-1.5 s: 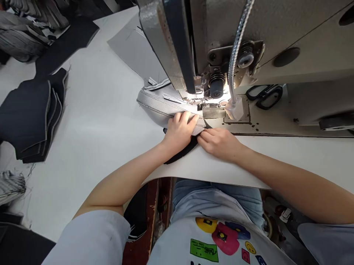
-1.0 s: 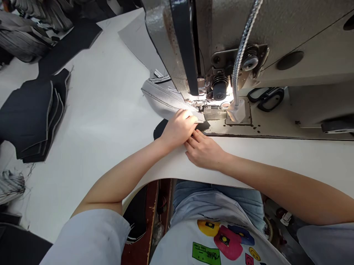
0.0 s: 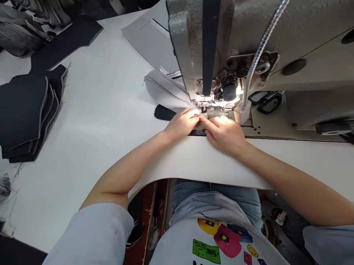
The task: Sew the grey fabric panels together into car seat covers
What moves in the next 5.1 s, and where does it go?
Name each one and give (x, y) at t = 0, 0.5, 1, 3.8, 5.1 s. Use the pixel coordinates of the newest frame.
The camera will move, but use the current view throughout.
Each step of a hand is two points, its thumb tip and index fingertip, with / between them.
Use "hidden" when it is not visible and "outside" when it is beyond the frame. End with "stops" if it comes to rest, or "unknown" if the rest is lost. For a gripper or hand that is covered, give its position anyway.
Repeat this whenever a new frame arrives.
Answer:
sewn grey and black seat cover: (165, 82) (166, 79) (168, 78) outside outside
right hand: (206, 131)/(200, 122) (208, 126)/(206, 118) (210, 126)/(206, 119) (124, 172)/(121, 166) (121, 166)/(122, 163)

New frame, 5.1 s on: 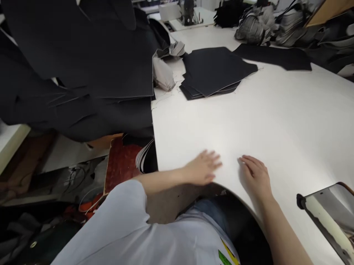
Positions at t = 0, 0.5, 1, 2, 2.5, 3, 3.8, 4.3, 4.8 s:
curved black fabric panel with grey backing: hidden (155, 157) (149, 153) (246, 190) (253, 171) (247, 211) (232, 252) (234, 257) (235, 258)
large grey and black panel with white strips: (216, 70) (216, 70) (216, 70) (215, 69) (207, 91) (195, 125) (233, 160) (233, 161) (236, 162)
left hand: (211, 174)/(218, 165) (152, 184)/(152, 179) (149, 149)/(147, 147) (215, 95)/(212, 87) unknown
right hand: (244, 165)/(239, 159) (236, 190)/(236, 175) (238, 188)/(237, 176) (281, 206)/(269, 185) (293, 200)/(287, 178) (282, 245)/(278, 218) (275, 261)/(269, 248) (281, 258)/(273, 246) (287, 263)/(279, 250)

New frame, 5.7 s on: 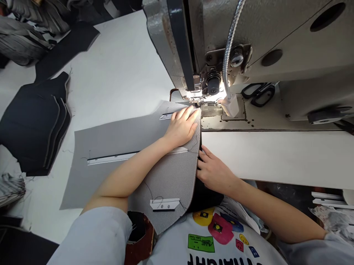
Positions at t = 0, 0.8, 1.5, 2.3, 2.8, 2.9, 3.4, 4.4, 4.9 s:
curved black fabric panel with grey backing: (205, 194) (204, 197) (194, 191) (199, 188) (203, 186) (212, 204) (201, 217) (187, 211) (182, 197)
large grey and black panel with white strips: (136, 156) (136, 155) (144, 156) (167, 147) (183, 140) (168, 163) (136, 162) (142, 151) (141, 148)
long thin grey-white strip: hidden hidden hidden outside outside outside (247, 196) (203, 188) (203, 187)
left hand: (195, 123)/(198, 110) (198, 125)/(197, 111) (195, 123)/(205, 107) unknown
right hand: (195, 172)/(191, 170) (194, 173)/(190, 170) (192, 176)/(189, 173) (353, 204)/outside outside outside (217, 152)/(208, 141) (199, 152)/(196, 132) (199, 153)/(194, 131)

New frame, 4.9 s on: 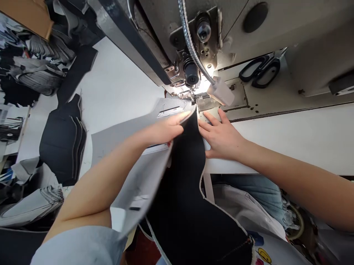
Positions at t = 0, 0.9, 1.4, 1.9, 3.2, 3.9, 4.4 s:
curved black fabric panel with grey backing: (185, 199) (193, 211) (195, 208) (200, 196) (185, 175) (191, 168) (191, 169)
large grey and black panel with white strips: (138, 153) (138, 154) (138, 156) (141, 148) (141, 136) (140, 131) (139, 131)
left hand: (181, 131)/(194, 111) (186, 133)/(194, 111) (187, 134)/(194, 113) (189, 131)/(193, 107) (186, 132)/(190, 113) (184, 121)/(177, 104) (186, 119)/(178, 103)
right hand: (200, 150)/(192, 128) (196, 162)/(193, 137) (201, 153)/(191, 147) (201, 169)/(188, 160) (202, 176)/(186, 168) (210, 176)/(190, 167) (209, 189)/(195, 177)

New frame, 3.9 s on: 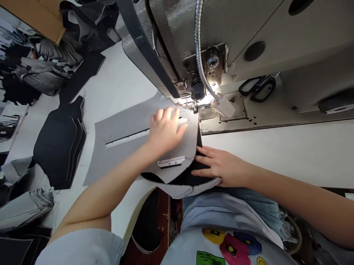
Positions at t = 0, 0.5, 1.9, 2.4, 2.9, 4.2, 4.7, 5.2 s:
curved black fabric panel with grey backing: (191, 175) (191, 176) (194, 175) (194, 165) (191, 157) (191, 136) (189, 135) (187, 133)
large grey and black panel with white strips: (144, 136) (142, 136) (144, 137) (143, 133) (145, 129) (142, 117) (139, 114) (139, 113)
left hand: (187, 128)/(180, 112) (189, 127)/(181, 111) (195, 135)/(192, 116) (194, 126)/(193, 115) (182, 141)/(190, 126) (191, 122)/(196, 120) (177, 113)/(178, 113) (175, 128)/(193, 115)
right hand: (209, 183)/(191, 173) (209, 197)/(196, 184) (214, 193)/(199, 190) (216, 181)/(201, 180) (205, 180)/(197, 175) (196, 142)/(187, 139) (196, 145)/(187, 138) (195, 147)/(187, 145)

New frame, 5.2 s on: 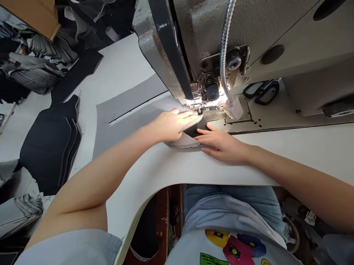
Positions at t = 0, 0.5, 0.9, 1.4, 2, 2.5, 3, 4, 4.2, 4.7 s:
curved black fabric panel with grey backing: (192, 135) (201, 132) (201, 131) (199, 131) (196, 132) (197, 133) (196, 132) stops
left hand: (179, 130)/(197, 117) (186, 128)/(200, 116) (186, 128)/(199, 116) (187, 127)/(198, 116) (193, 120)/(195, 113) (192, 110)/(192, 109) (187, 106)/(187, 105) (189, 122)/(199, 117) (188, 128)/(199, 123) (187, 124)/(197, 116)
right hand: (201, 149)/(192, 148) (193, 148)/(186, 141) (190, 156)/(185, 138) (191, 157)/(186, 139) (191, 156)/(187, 139) (192, 156)/(187, 140) (192, 156)/(187, 140) (188, 159)/(185, 140) (182, 160)/(181, 139) (184, 160)/(182, 139)

